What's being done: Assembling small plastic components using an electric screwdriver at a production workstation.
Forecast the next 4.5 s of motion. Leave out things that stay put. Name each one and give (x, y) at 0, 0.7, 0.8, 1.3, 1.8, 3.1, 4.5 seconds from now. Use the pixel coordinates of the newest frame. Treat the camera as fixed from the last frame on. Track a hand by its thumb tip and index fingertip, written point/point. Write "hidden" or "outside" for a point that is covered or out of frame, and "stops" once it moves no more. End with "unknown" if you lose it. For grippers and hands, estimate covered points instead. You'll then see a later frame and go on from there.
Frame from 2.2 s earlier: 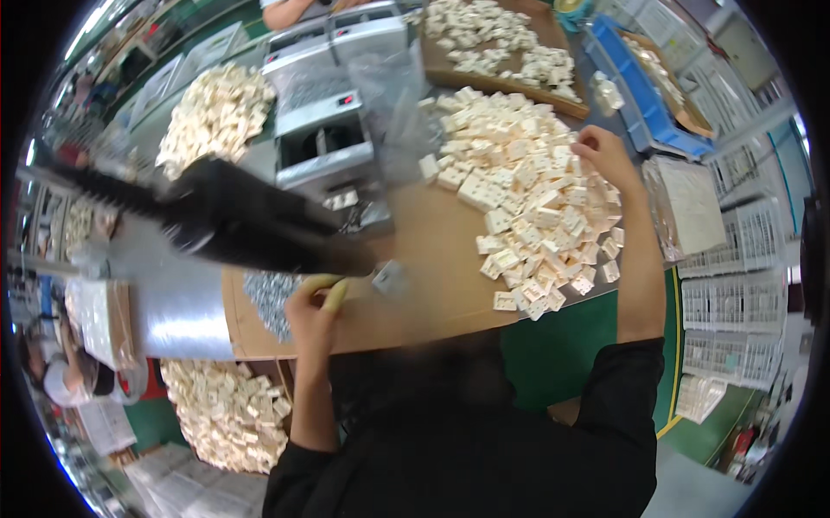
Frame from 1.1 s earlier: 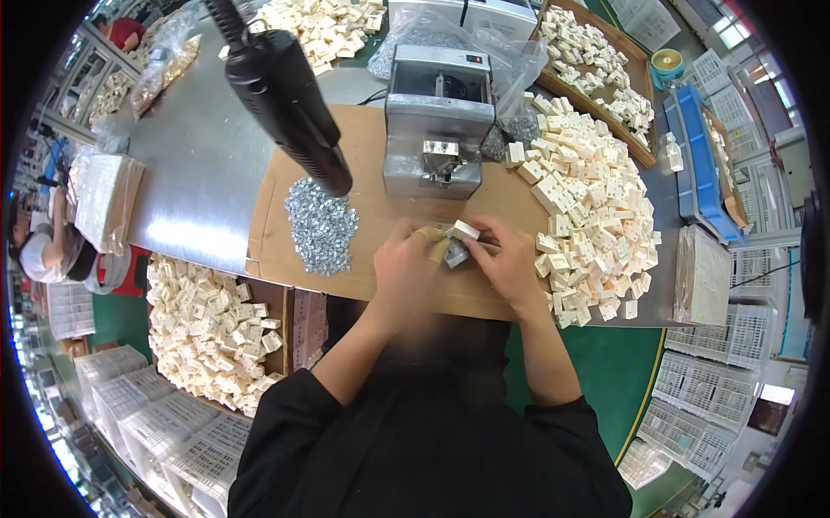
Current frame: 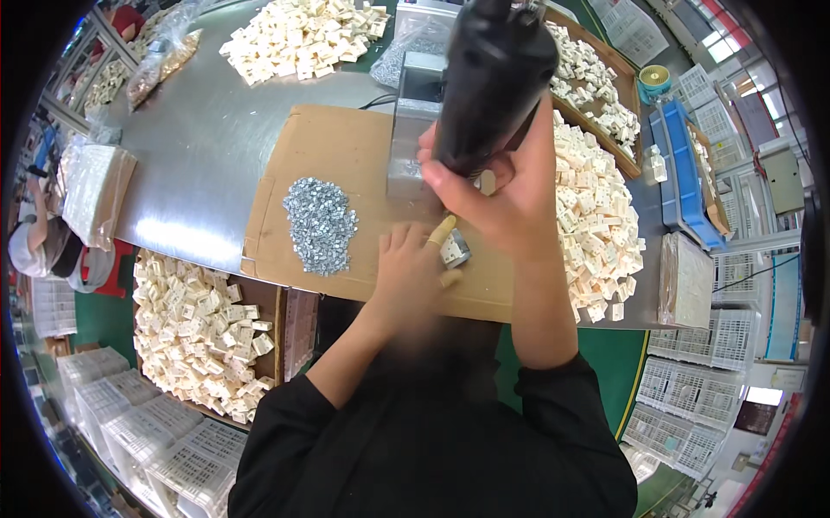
black electric screwdriver: (490, 88) (545, 136) (541, 133) (544, 190) (544, 196) (537, 199) (491, 171)
white plastic socket housing: (450, 250) (428, 241) (430, 241) (430, 242) (431, 243) (428, 240) (439, 241)
left hand: (453, 275)/(447, 220) (435, 256)/(425, 221) (434, 256)/(424, 226) (438, 256)/(428, 226) (436, 252)/(429, 225) (438, 254)/(429, 222) (436, 245)/(422, 237)
right hand: (444, 180)/(501, 74) (567, 154)/(549, 87) (558, 153)/(536, 88) (572, 219)/(545, 135) (573, 228)/(548, 145) (567, 229)/(541, 146) (477, 207)/(462, 148)

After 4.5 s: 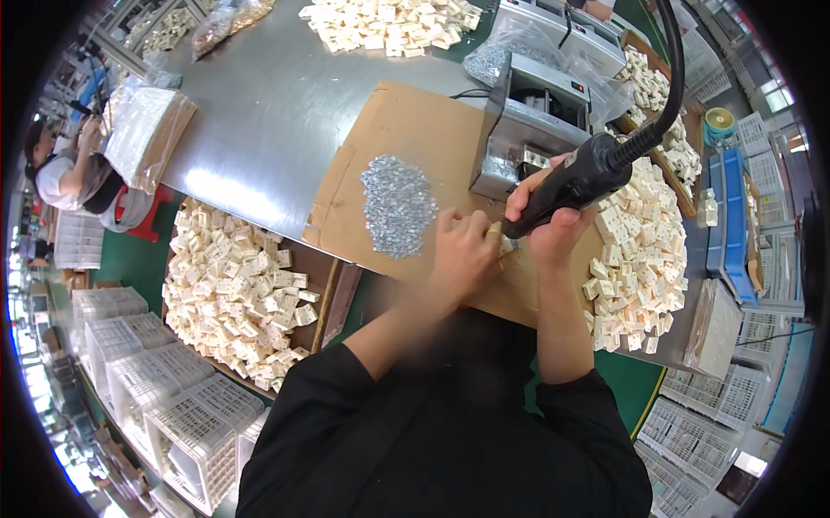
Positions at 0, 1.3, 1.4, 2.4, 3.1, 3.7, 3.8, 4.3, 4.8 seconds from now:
black electric screwdriver: (571, 185) (429, 76) stops
white plastic socket housing: hidden hidden hidden hidden hidden hidden hidden (565, 240) (514, 226)
left hand: (502, 247)/(491, 237) (244, 273)/(232, 274) (232, 273)/(217, 273) (354, 163)/(344, 160) (338, 175)/(342, 169) (492, 223)/(492, 216) (494, 227)/(494, 218) (491, 234)/(494, 223) (491, 240)/(496, 230)
right hand: (574, 222)/(554, 159) (517, 499)/(534, 476) (522, 501)/(539, 479) (338, 497)/(301, 497) (445, 373)/(415, 363) (579, 179)/(584, 155) (581, 186)/(585, 164) (566, 238)/(571, 216) (512, 233)/(519, 217)

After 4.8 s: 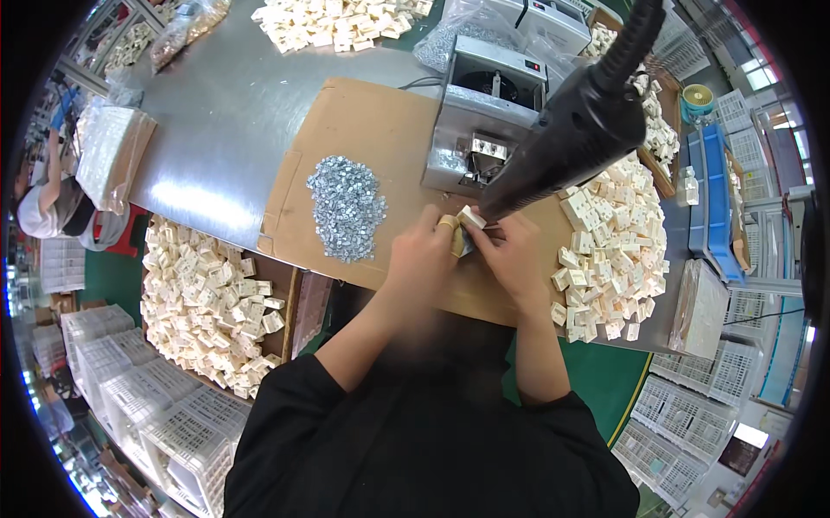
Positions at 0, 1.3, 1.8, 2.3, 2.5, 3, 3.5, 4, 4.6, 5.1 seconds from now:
black electric screwdriver: (568, 142) (537, 65) (511, 79) (511, 79) (511, 79) (511, 79) (511, 79) (511, 79) (511, 79) (594, 97)
white plastic socket housing: (472, 219) (462, 234) (453, 230) (483, 229) (486, 227) (481, 223) (477, 223) (468, 228) (456, 232) (460, 234)
left hand: (449, 235)/(454, 224) (458, 258)/(451, 206) (430, 243)/(444, 206) (447, 233)/(448, 216) (449, 230)/(445, 220) (443, 226)/(441, 216) (453, 226)/(454, 215) (453, 225)/(453, 216) (443, 241)/(445, 203) (465, 245)/(461, 214)
right hand: (470, 227)/(477, 209) (442, 170)/(525, 38) (441, 241)/(453, 217) (486, 233)/(487, 219) (490, 230)/(490, 213) (489, 228)/(482, 205) (483, 231)/(486, 214) (469, 239)/(475, 223) (487, 218)/(505, 176) (591, 87)/(580, 50)

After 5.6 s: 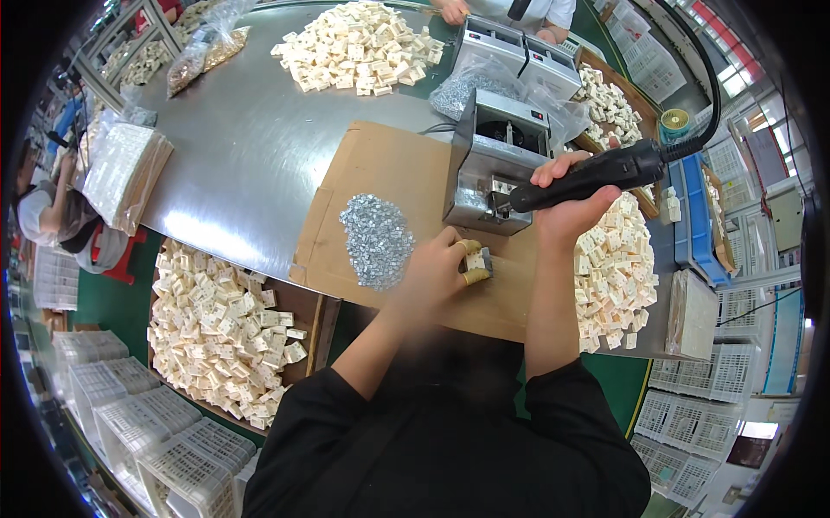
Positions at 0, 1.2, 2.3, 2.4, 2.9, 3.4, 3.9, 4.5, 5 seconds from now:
black electric screwdriver: (591, 175) (569, 228) (594, 233) (594, 235) (583, 228) (569, 228) (554, 216) (537, 210) (538, 207)
right hand: (621, 195)/(607, 133) (597, 251)/(577, 185) (632, 266)/(610, 188) (634, 267)/(612, 188) (616, 260)/(595, 185) (592, 254)/(573, 187) (564, 243)/(546, 180) (540, 244)/(522, 187) (544, 239)/(522, 182)

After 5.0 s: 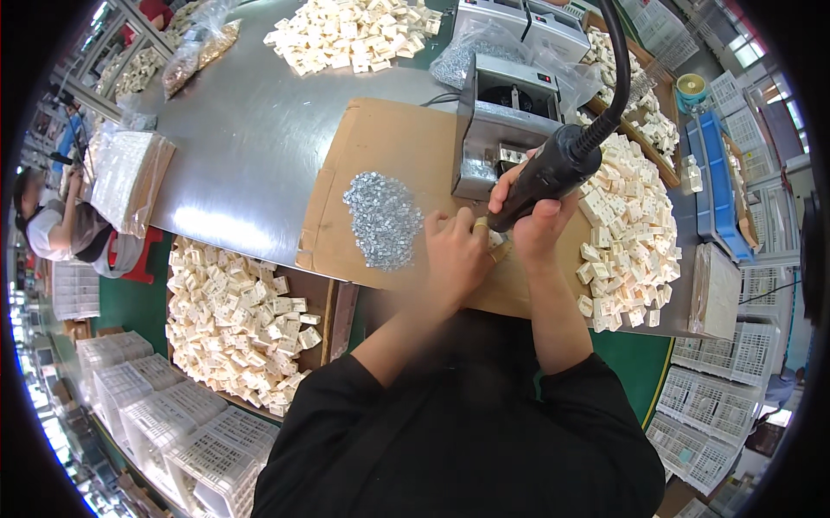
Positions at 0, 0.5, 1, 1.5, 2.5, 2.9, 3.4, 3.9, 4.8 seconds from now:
black electric screwdriver: (550, 175) (605, 156) stops
white plastic socket housing: hidden hidden (587, 249) (590, 240) (539, 293) (534, 295) (529, 296) (526, 292) (535, 273)
left hand: (498, 245)/(481, 233) (502, 251)/(490, 217) (490, 249)/(480, 220) (245, 313)/(222, 320) (412, 215)/(409, 210) (401, 210)/(400, 203) (397, 209)/(394, 203) (472, 232)/(469, 224) (478, 239)/(483, 229)
right hand: (556, 211)/(531, 148) (651, 214)/(644, 191) (593, 256)/(598, 241) (591, 242)/(595, 239) (541, 286)/(532, 279) (534, 289)/(525, 281) (531, 288)/(521, 280) (528, 284)/(518, 279) (541, 263)/(527, 260)

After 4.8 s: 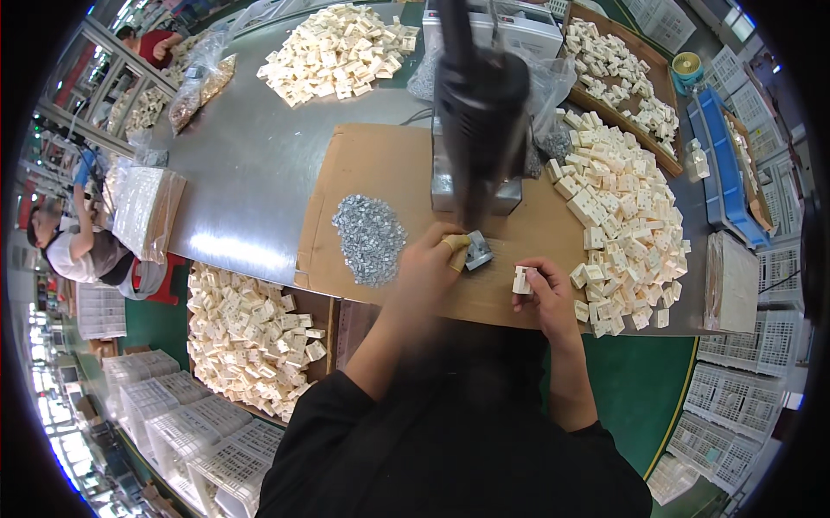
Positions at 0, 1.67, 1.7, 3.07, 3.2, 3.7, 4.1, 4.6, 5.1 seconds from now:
black electric screwdriver: (481, 129) (481, 129) (481, 129) (536, 110) (577, 119) (563, 131) (568, 175) (582, 202) (671, 261)
white plastic socket housing: (524, 280) (513, 246) (509, 244) (478, 242) (479, 242) (478, 244) (479, 243) (479, 242) (466, 246)
left hand: (463, 249)/(466, 240) (468, 244)/(464, 232) (468, 243)/(463, 232) (478, 256)/(469, 223) (480, 257)/(473, 225) (481, 256)/(472, 229) (482, 257)/(472, 229) (483, 256)/(475, 228) (540, 256)/(533, 249)
right hand: (529, 269)/(515, 267) (509, 255)/(513, 233) (506, 252)/(511, 229) (519, 77)/(516, 45) (601, 112)/(557, 63) (593, 143)/(551, 82) (601, 198)/(554, 116) (615, 236)/(581, 152) (690, 299)/(676, 212)

